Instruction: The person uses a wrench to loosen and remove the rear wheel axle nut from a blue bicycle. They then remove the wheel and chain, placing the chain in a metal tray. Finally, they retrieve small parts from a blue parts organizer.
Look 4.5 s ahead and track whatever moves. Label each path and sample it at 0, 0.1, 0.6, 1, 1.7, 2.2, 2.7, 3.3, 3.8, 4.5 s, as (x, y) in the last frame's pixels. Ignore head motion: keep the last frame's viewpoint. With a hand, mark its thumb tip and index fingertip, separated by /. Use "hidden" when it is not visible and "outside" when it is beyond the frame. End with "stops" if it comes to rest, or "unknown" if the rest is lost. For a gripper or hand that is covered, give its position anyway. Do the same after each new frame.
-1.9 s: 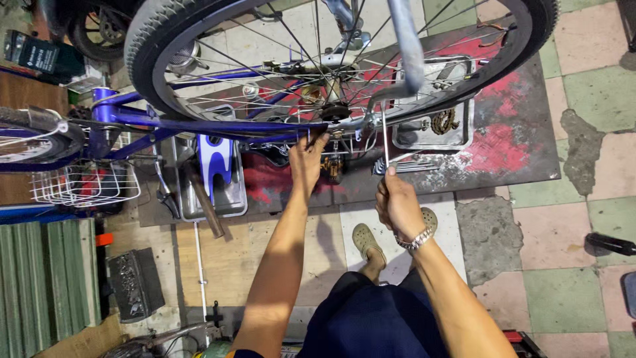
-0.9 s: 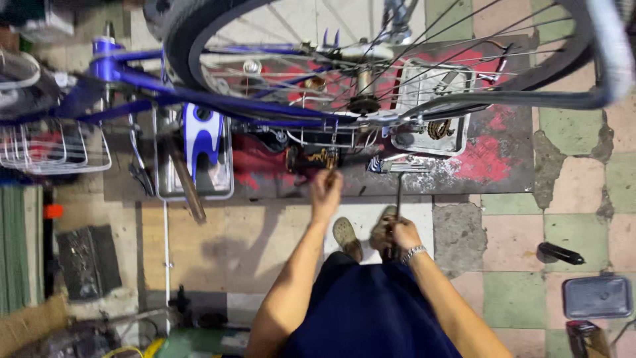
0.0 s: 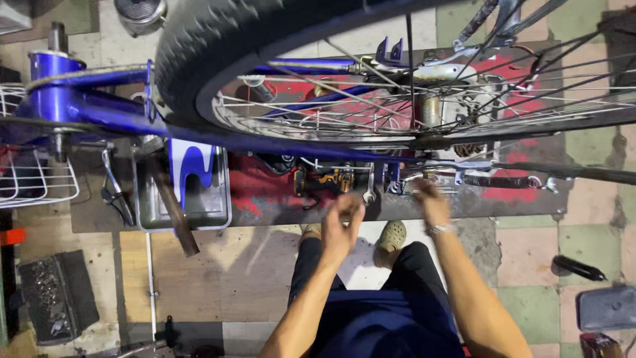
U-shaped steel kickstand with springs: (556, 171) (556, 171) (596, 171) (601, 175) (599, 174) (589, 177) (553, 169) (559, 169) (565, 169) (588, 162)
left hand: (362, 209)/(357, 201) (362, 189)/(352, 173) (341, 125)/(347, 155) (351, 128)/(356, 154) (345, 131)/(350, 157) (405, 171)/(387, 144) (396, 167)/(388, 157) (400, 170)/(393, 155) (403, 160)/(390, 155) (438, 186)/(423, 179)
right hand: (417, 194)/(419, 183) (491, 196)/(523, 169) (562, 165)/(540, 190) (563, 172)/(544, 193) (553, 169)/(544, 190) (553, 173)/(524, 189) (465, 184)/(465, 157) (466, 186)/(476, 181) (460, 179)/(461, 178) (456, 183)/(465, 177)

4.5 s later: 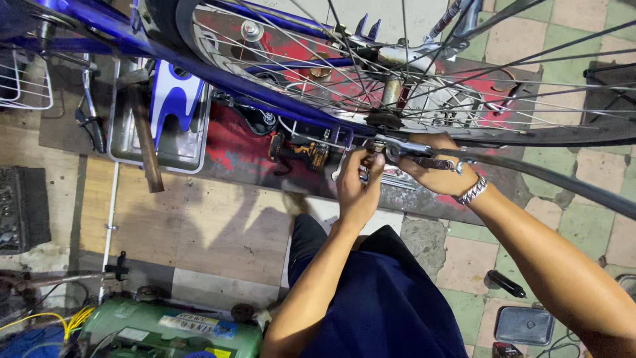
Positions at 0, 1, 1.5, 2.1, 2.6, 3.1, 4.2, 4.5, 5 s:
U-shaped steel kickstand with springs: (502, 162) (496, 159) (479, 161) (484, 164) (480, 167) (492, 163) (489, 147) (476, 147) (470, 153)
left hand: (382, 158)/(374, 151) (386, 157)/(397, 147) (388, 157)/(400, 152) (391, 158)/(402, 151) (397, 156)/(403, 149) (395, 157)/(404, 150) (367, 146)/(367, 138) (373, 144)/(370, 143) (378, 146)/(367, 132)

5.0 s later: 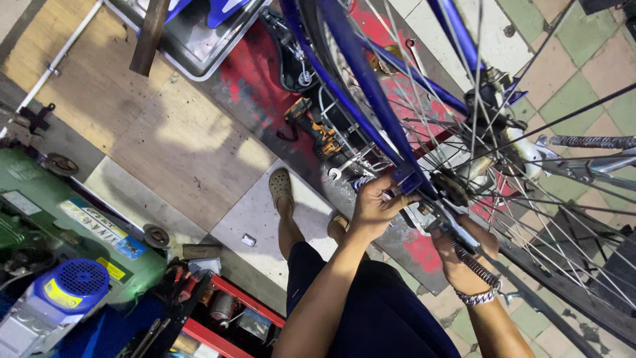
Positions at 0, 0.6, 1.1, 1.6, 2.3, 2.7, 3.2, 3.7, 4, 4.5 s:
U-shaped steel kickstand with springs: (507, 273) (531, 280) (633, 331) (602, 328) outside outside outside outside outside outside
left hand: (414, 196)/(413, 177) (416, 202)/(415, 178) (412, 201)/(399, 185) (395, 153)/(385, 129) (371, 129)/(373, 124) (377, 122)/(381, 125) (402, 144)/(407, 134) (407, 198)/(406, 153) (401, 203)/(383, 163) (459, 247)/(428, 207)
right hand: (441, 229)/(448, 234) (435, 231)/(445, 229) (442, 231)/(449, 234) (427, 232)/(432, 232) (413, 236)/(417, 237) (434, 238)/(439, 235) (434, 230)/(445, 221) (436, 227)/(443, 225) (434, 221)/(446, 220) (477, 283)/(505, 249)

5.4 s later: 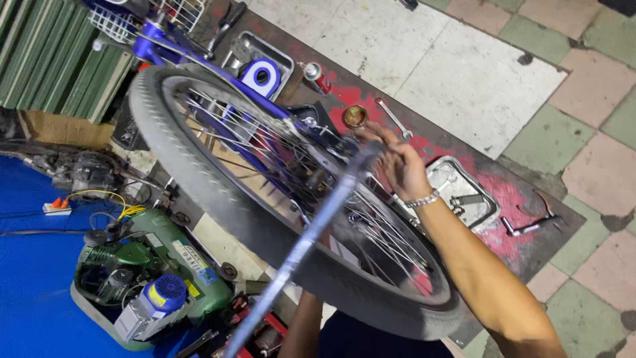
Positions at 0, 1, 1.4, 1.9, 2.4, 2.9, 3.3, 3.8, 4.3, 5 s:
U-shaped steel kickstand with springs: (323, 219) (323, 219) (323, 219) (323, 219) (323, 219) (323, 219) (369, 248) (378, 251) (366, 202) (381, 217)
left hand: (321, 227)/(322, 215) (335, 226)/(333, 214) (337, 229)/(334, 217) (339, 231)/(334, 219) (333, 234)/(321, 218) (323, 241)/(307, 217) (273, 197)/(269, 193) (253, 150)/(267, 151) (240, 154)/(255, 162) (229, 139)/(242, 157)
right hand: (390, 144)/(367, 126) (350, 141)/(344, 142) (348, 143)/(345, 147) (336, 147)/(331, 143) (334, 146)/(333, 145) (519, 288)/(516, 293) (287, 275)/(298, 245) (277, 233)/(291, 225) (327, 229)/(340, 224) (354, 232)/(357, 236)

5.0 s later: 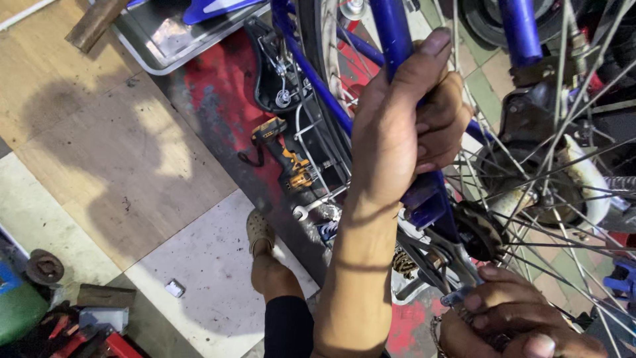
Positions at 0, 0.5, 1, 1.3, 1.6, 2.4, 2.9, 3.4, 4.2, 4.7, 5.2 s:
U-shaped steel kickstand with springs: (467, 273) (473, 274) (480, 280) outside outside outside outside (528, 271) (567, 353) outside outside
left hand: (427, 36)/(418, 114) (440, 34)/(426, 111) (392, 163)/(382, 152) (443, 265)/(418, 240) (442, 252)/(427, 248) (318, 245)/(329, 252) (304, 258)/(311, 267) (357, 226)/(362, 218) (366, 255)/(362, 235) (439, 265)/(425, 211) (428, 271)/(410, 219)
right hand: (546, 338)/(496, 324) (548, 324)/(506, 319) (542, 322)/(518, 324) (546, 328)/(540, 322) (537, 330)/(546, 322) (513, 319)/(537, 307) (504, 349)/(556, 304) (363, 269)/(382, 255) outside/(592, 330) (537, 349)/outside outside

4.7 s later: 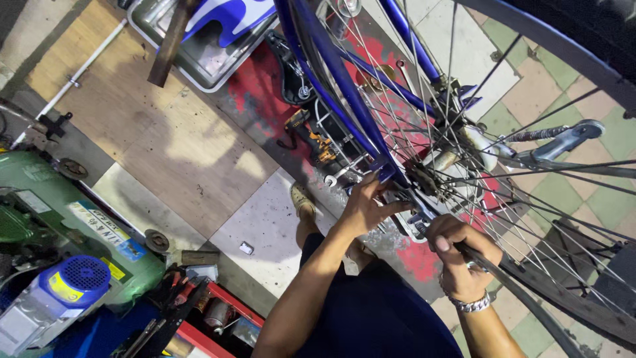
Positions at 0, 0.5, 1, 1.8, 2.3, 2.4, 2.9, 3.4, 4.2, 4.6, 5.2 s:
U-shaped steel kickstand with springs: (502, 278) (498, 288) (498, 288) (508, 277) (508, 281) (505, 277) (496, 288) (503, 284) (494, 253) (472, 275) (481, 278)
left hand: (410, 207)/(401, 175) (405, 212)/(388, 182) (395, 156)/(386, 154) (398, 152)/(390, 142) (394, 175)/(385, 139) (389, 193)/(386, 131) (381, 181)/(386, 162) (390, 177)/(391, 161) (399, 166)/(403, 157) (384, 172)/(389, 161) (385, 176)/(386, 162)
right hand: (441, 239)/(448, 250) (435, 244)/(443, 256) (467, 237)/(455, 254) (485, 226)/(471, 247) (482, 222)/(466, 246) (481, 220)/(466, 244) (482, 227)/(460, 252) (484, 229)/(467, 254) (424, 210)/(455, 195) (415, 215)/(430, 208) (406, 225)/(450, 206)

